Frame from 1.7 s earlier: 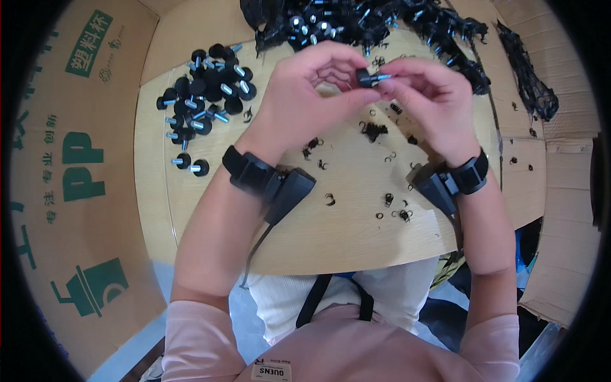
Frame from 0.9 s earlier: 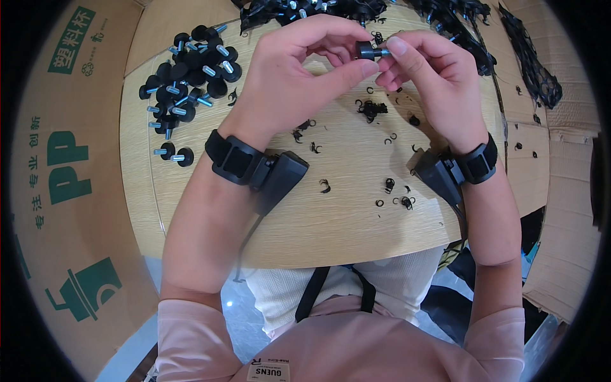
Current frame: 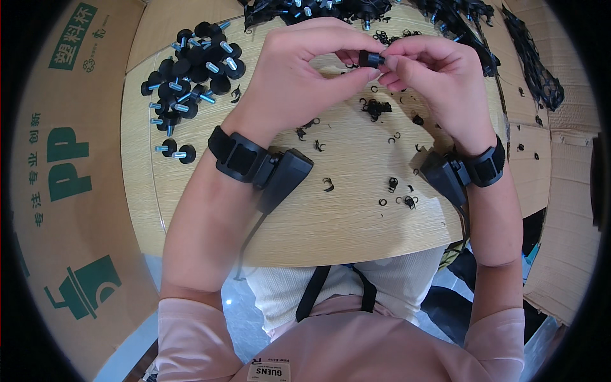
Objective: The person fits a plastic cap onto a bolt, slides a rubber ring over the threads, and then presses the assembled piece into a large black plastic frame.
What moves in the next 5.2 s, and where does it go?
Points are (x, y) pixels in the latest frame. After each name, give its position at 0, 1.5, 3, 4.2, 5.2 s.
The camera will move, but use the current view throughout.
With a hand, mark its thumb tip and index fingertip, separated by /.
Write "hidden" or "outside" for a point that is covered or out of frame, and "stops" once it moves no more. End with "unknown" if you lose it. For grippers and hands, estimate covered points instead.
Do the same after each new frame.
black rubber-capped bolt: (372, 60) (373, 53) (374, 58) (393, 69) (386, 74)
left hand: (365, 74)/(382, 48) (363, 69)/(377, 43) (364, 68)/(380, 42) (367, 81)/(382, 70) (366, 73)/(380, 50)
right hand: (394, 60)/(383, 56) (398, 55)/(386, 40) (393, 65)/(385, 58) (404, 59)/(392, 66) (420, 40)/(410, 47)

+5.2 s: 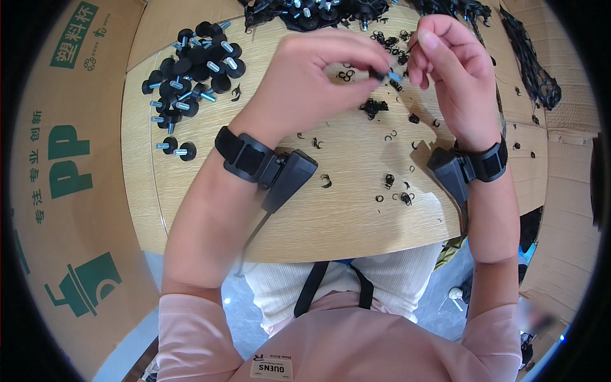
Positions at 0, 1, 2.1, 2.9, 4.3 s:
black rubber-capped bolt: (384, 74) (370, 52) (389, 86) (354, 36) (382, 78)
left hand: (365, 73)/(379, 51) (358, 61)/(365, 34) (371, 98)/(381, 77) (345, 36)/(347, 26) (368, 64)/(353, 47)
right hand: (417, 42)/(407, 49) (388, 70)/(380, 71) (395, 57)/(401, 58) (384, 85)/(405, 105) (389, 84)/(396, 81)

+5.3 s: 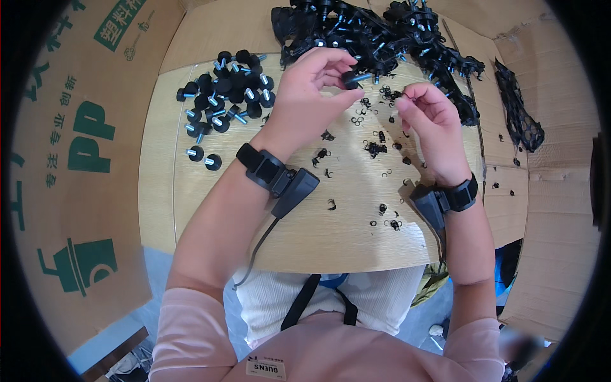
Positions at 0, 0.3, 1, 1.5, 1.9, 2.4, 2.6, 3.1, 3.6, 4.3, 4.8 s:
black rubber-capped bolt: (354, 79) (298, 74) hidden hidden hidden hidden hidden hidden hidden hidden hidden
black rubber sheet studded with bolts: (332, 32) (332, 32) (332, 32) (333, 36) (336, 47) (338, 56) (338, 51) (340, 52) (349, 70) (345, 59) (345, 59)
black rubber-capped bolt: hidden hidden hidden hidden hidden (381, 102) (382, 98) (378, 102) (380, 107) (403, 102) (383, 93)
left hand: (360, 94)/(354, 70) (316, 74)/(305, 65) (322, 71)/(327, 59) (334, 76)/(328, 69) (359, 99)/(354, 92) (370, 104)/(373, 99) (368, 90)/(368, 89) (360, 78)/(363, 77) (323, 47)/(331, 51) (388, 121)/(393, 90) (383, 113)/(391, 78)
right hand: (404, 100)/(401, 102) (403, 101)/(403, 99) (396, 104)/(397, 102) (389, 109)/(389, 107) (380, 113)/(381, 78) (381, 118)/(380, 93) (381, 109)/(380, 89) (381, 108)/(386, 101) (380, 117)/(384, 112) (397, 119)/(404, 100) (398, 108)/(382, 89)

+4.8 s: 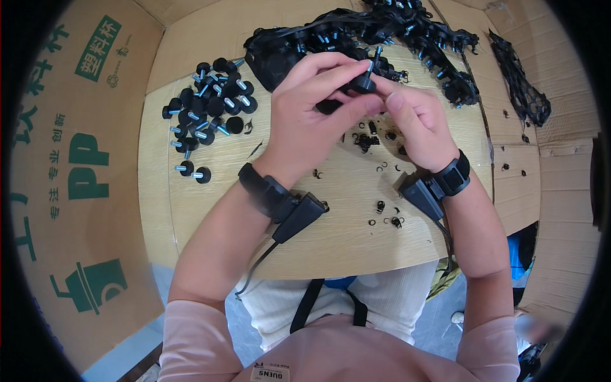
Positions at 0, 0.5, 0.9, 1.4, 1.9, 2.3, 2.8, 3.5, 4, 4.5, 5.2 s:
black rubber-capped bolt: (364, 81) (366, 82) (367, 83) (380, 103) (368, 88) (368, 95) (371, 92) (373, 107) (371, 104) (369, 91) (367, 95)
left hand: (366, 103)/(369, 63) (361, 103)/(344, 35) (363, 104)/(364, 60) (363, 114)/(377, 97) (363, 106)/(367, 73) (358, 108)/(371, 82) (364, 108)/(367, 78) (360, 115)/(380, 94) (359, 115)/(377, 93) (363, 105)/(367, 79) (361, 107)/(368, 85)
right hand: (381, 96)/(363, 76) (384, 90)/(379, 66) (379, 95)/(376, 78) (390, 87)/(381, 91) (395, 81)/(385, 71) (388, 92)/(378, 83) (390, 101)/(378, 82) (388, 102)/(379, 100) (386, 101)/(375, 100) (386, 98)/(378, 85) (388, 95)/(374, 88)

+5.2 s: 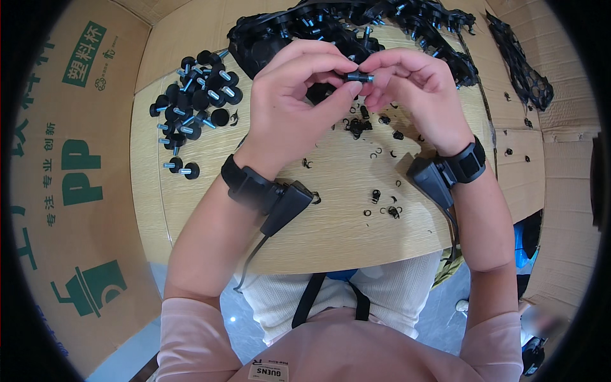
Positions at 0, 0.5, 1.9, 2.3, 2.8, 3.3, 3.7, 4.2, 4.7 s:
black rubber-capped bolt: (356, 76) (357, 84) (364, 86) (363, 98) (363, 81) (363, 80) (354, 70) (352, 76) (365, 79)
left hand: (350, 89)/(356, 64) (351, 93)/(359, 72) (351, 97)/(359, 68) (352, 105)/(359, 79) (346, 90)/(348, 64) (345, 88)/(352, 62) (347, 86)/(348, 60) (350, 87)/(352, 60) (352, 90)/(355, 63)
right hand: (379, 75)/(364, 68) (376, 88)/(365, 85) (391, 67)/(381, 73) (394, 73)/(386, 79) (429, 38)/(411, 37) (387, 72)/(367, 71) (387, 83)/(364, 74) (391, 80)/(360, 72) (394, 82)/(365, 59)

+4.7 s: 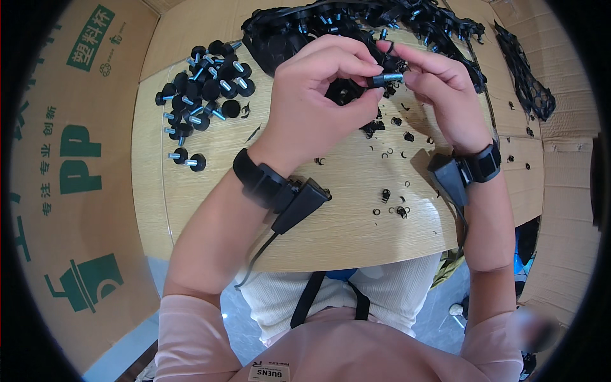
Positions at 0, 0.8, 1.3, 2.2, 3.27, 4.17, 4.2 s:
black rubber-capped bolt: (383, 80) (376, 67) (213, 45) hidden hidden hidden hidden
black rubber-capped bolt: hidden hidden hidden (392, 62) (385, 74) (373, 75) (373, 78)
left hand: (369, 90)/(376, 63) (368, 89)/(369, 51) (230, 38)/(211, 35) (367, 98)/(392, 57) (369, 88)/(378, 52) (364, 89)/(373, 61) (364, 91)/(373, 64)
right hand: (410, 84)/(384, 60) (399, 73)/(389, 72) (403, 59)/(424, 65) (392, 73)/(399, 78) (389, 86)/(392, 71) (392, 85)/(385, 73) (394, 84)/(386, 74)

